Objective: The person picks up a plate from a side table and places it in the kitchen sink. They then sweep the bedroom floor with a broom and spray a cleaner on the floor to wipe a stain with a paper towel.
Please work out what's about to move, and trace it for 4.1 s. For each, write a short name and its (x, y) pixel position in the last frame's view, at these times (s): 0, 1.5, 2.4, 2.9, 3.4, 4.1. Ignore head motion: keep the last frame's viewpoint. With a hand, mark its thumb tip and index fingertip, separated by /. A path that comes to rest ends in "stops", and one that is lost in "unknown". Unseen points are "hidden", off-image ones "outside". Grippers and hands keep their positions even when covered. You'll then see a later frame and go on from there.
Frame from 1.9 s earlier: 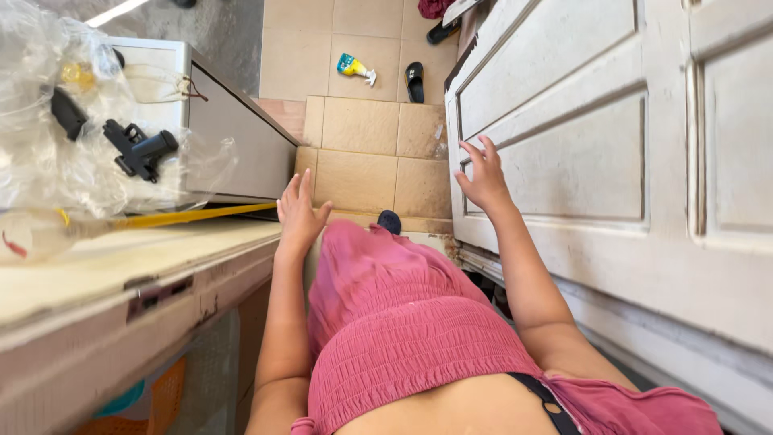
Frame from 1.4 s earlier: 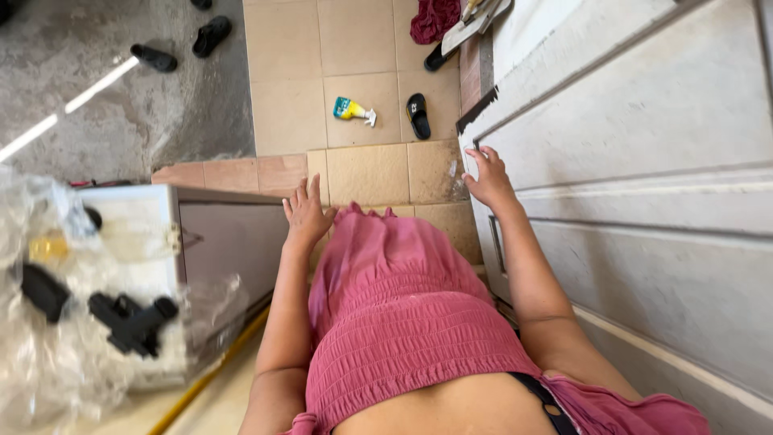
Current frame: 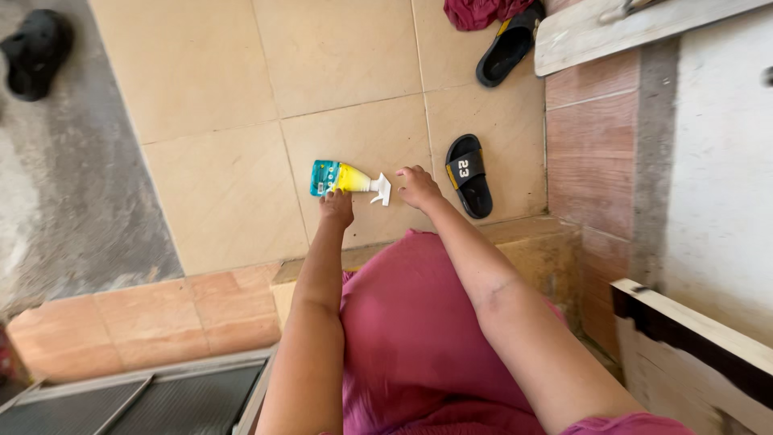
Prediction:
yellow and teal spray bottle: (348, 180) (650, 293) hidden hidden hidden hidden
left hand: (350, 208)/(349, 196) (670, 369)/(612, 276) unknown
right hand: (396, 190)/(394, 170) (584, 353)/(602, 280) unknown

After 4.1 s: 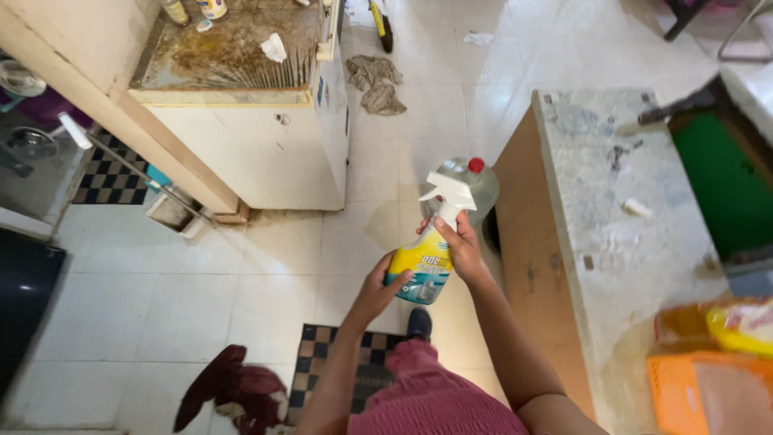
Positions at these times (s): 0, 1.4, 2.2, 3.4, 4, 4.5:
yellow and teal spray bottle: (430, 248) (435, 20) outside outside outside outside
white paper towel: (273, 48) outside outside outside outside outside
left hand: (407, 273)/(404, 252) outside outside outside outside outside
right hand: (438, 222)/(437, 201) (439, 7)/(444, 1) outside outside outside outside

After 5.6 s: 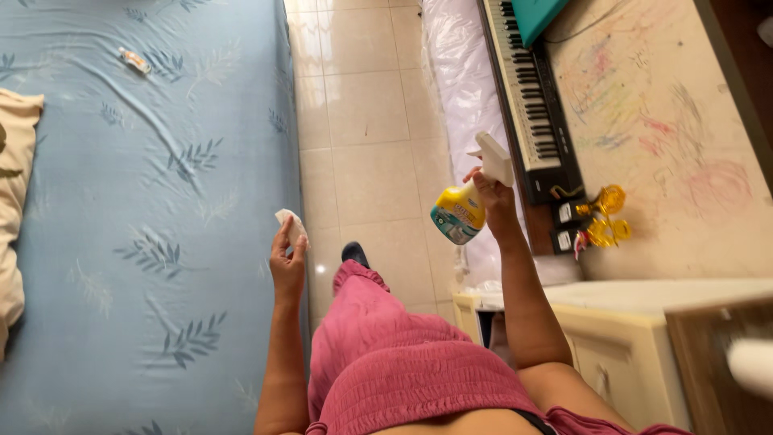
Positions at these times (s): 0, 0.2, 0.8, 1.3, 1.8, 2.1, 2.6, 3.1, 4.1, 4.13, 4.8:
yellow and teal spray bottle: (467, 199) (460, 129) (399, 11) (370, 77) (387, 107) (397, 118) (401, 120) (406, 126) (397, 132) stops
white paper towel: (292, 227) (296, 144) (333, 80) (344, 99) (349, 162) stops
left hand: (302, 238)/(290, 218) (306, 157)/(296, 137) (336, 83)/(325, 77) (344, 101)/(339, 96) (350, 162)/(345, 158) (379, 156)/(367, 143) (379, 157)/(364, 147) (378, 158)/(366, 147) (353, 157)/(347, 153) (353, 157)/(347, 153) (364, 155)/(359, 148)
right hand: (476, 176)/(472, 171) (473, 104)/(466, 110) outside (372, 70)/(373, 60) (387, 104)/(383, 94) (394, 116)/(390, 108) (390, 116)/(390, 114) (392, 120)/(392, 122) (379, 127)/(381, 129) stops

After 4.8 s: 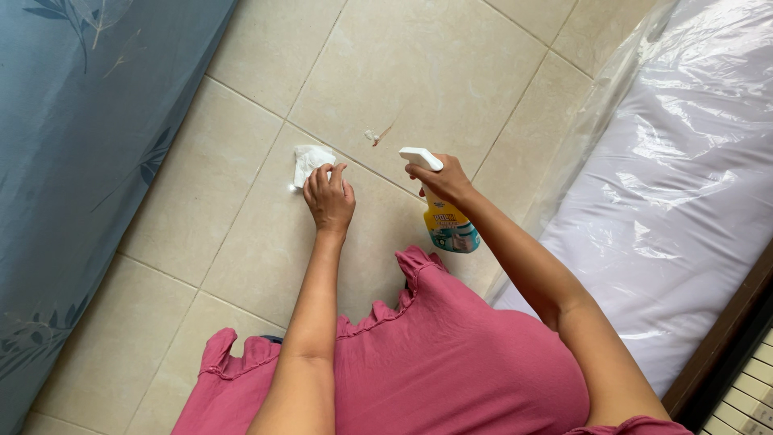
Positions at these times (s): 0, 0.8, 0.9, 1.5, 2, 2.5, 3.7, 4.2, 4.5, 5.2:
yellow and teal spray bottle: (443, 205) (452, 196) (469, 175) (510, 115) (398, 150) (298, 177) (326, 186) (323, 193) (325, 197) (325, 199)
white paper towel: (313, 166) (316, 167) (318, 168) (362, 165) (358, 193) (347, 198) (423, 108) (420, 100) (420, 99) (402, 113)
left hand: (344, 183)/(341, 164) (316, 187)/(322, 176) (316, 186)/(322, 175) (357, 179)/(356, 173) (348, 201)/(338, 186) (343, 214)/(333, 212) (336, 159)/(324, 141) (330, 165)/(318, 148) (329, 170)/(316, 153) (328, 171)/(314, 154)
right hand: (408, 168)/(411, 169) (435, 151)/(437, 153) (460, 136)/(463, 134) (487, 136)/(528, 116) (405, 168)/(409, 158) (362, 195)/(344, 163) (426, 124)/(424, 111) (421, 103)/(419, 102) (429, 111)/(420, 105) (406, 119)/(401, 114)

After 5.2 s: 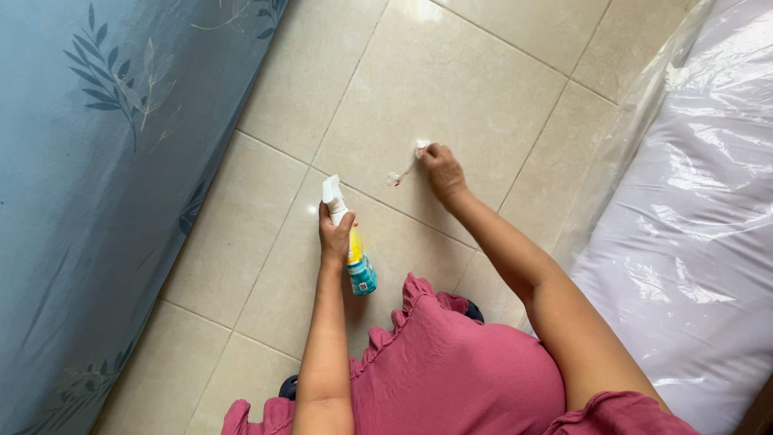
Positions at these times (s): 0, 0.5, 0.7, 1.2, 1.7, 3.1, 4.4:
yellow and teal spray bottle: (350, 239) (348, 241) (348, 240) (351, 240) (352, 243) (358, 253) (363, 250)
white paper towel: (422, 149) (407, 157) (404, 157) (391, 160) (385, 194) (396, 217) (393, 173)
left hand: (352, 212)/(338, 196) (348, 214)/(335, 199) (349, 214)/(335, 198) (352, 214)/(340, 199) (355, 217)/(341, 200) (362, 227)/(345, 207) (370, 228)/(353, 204)
right hand: (426, 156)/(421, 152) (414, 163)/(411, 154) (413, 158)/(413, 154) (405, 164)/(398, 159) (403, 189)/(390, 188) (405, 218)/(402, 211) (404, 182)/(400, 180)

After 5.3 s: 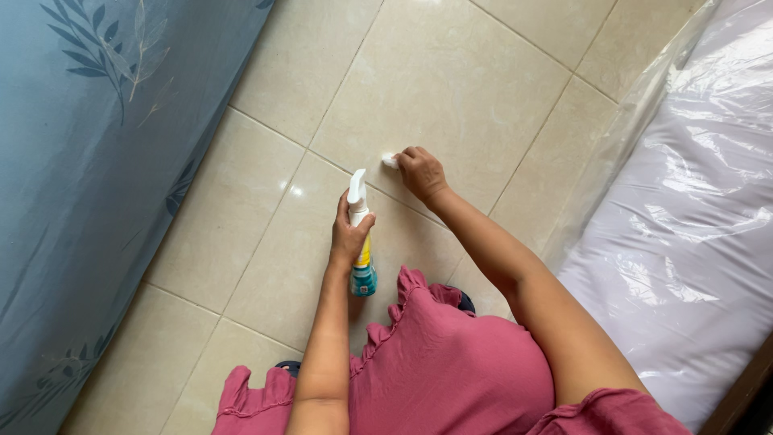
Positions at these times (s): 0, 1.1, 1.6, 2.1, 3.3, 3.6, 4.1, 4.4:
yellow and teal spray bottle: (361, 238) (370, 237) (370, 237) (366, 243) (368, 258) (374, 264) (389, 251) (381, 242)
white paper towel: (390, 161) (475, 189) (411, 185) (396, 182) (394, 171) (426, 166) (422, 167) (409, 173)
left hand: (372, 215)/(356, 188) (387, 202)/(385, 201) (381, 205)/(379, 195) (373, 213)/(373, 199) (372, 230)/(366, 212) (376, 240)/(366, 219) (389, 222)/(380, 201) (381, 216)/(373, 194)
right hand: (400, 161)/(397, 160) (477, 191)/(478, 188) (423, 190)/(421, 187) (406, 189)/(398, 179) (402, 165)/(402, 166) (429, 162)/(428, 158) (427, 168)/(423, 166) (423, 184)/(418, 180)

